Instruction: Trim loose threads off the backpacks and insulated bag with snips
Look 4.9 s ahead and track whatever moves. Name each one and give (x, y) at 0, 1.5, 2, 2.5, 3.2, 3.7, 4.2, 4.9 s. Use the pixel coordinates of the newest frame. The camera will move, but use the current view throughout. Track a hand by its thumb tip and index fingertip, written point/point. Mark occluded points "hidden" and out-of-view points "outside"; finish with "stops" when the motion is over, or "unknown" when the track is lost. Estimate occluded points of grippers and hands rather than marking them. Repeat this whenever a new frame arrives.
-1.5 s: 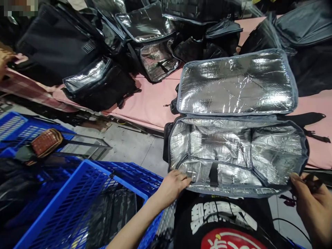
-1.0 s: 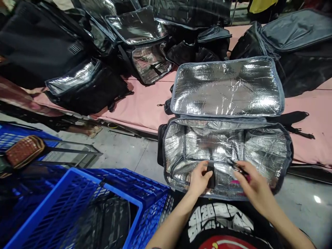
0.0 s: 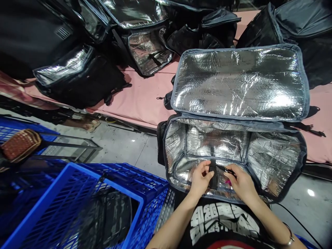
black insulated bag with silver lining: (236, 129) hidden hidden (228, 128) (235, 129) (237, 128) (237, 127) (229, 130)
black thread snips with pink ribbon: (227, 171) hidden hidden (233, 164) (223, 167) (229, 165) (233, 163) (234, 167)

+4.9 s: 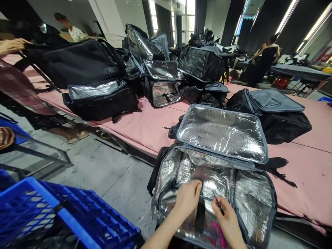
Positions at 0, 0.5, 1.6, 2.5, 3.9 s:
black insulated bag with silver lining: (217, 166) (217, 170) (215, 174) (215, 175) (219, 172)
black thread snips with pink ribbon: (219, 205) (241, 175) (238, 186) (238, 190) (246, 171)
left hand: (204, 186)/(205, 188) (219, 162)/(222, 174) (219, 170)/(220, 178) (218, 169)/(219, 179) (218, 169)/(219, 171)
right hand: (212, 202)/(213, 206) (235, 173)/(230, 177) (238, 188)/(238, 185) (237, 192)/(236, 188) (245, 175)/(242, 166)

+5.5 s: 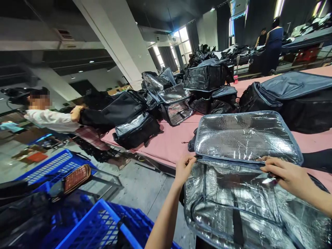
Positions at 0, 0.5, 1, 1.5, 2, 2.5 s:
black insulated bag with silver lining: (249, 173) (258, 175) (257, 177) (256, 176) stops
black thread snips with pink ribbon: (264, 160) (253, 162) (242, 156) hidden hidden hidden
left hand: (194, 158)/(194, 160) (209, 154)/(202, 147) (212, 156)/(203, 150) (212, 155)/(204, 151) stops
right hand: (278, 173)/(263, 170) (264, 167)/(249, 161) (240, 158)/(241, 161) (227, 154)/(225, 154) (226, 153)/(227, 154) (234, 156)/(232, 157)

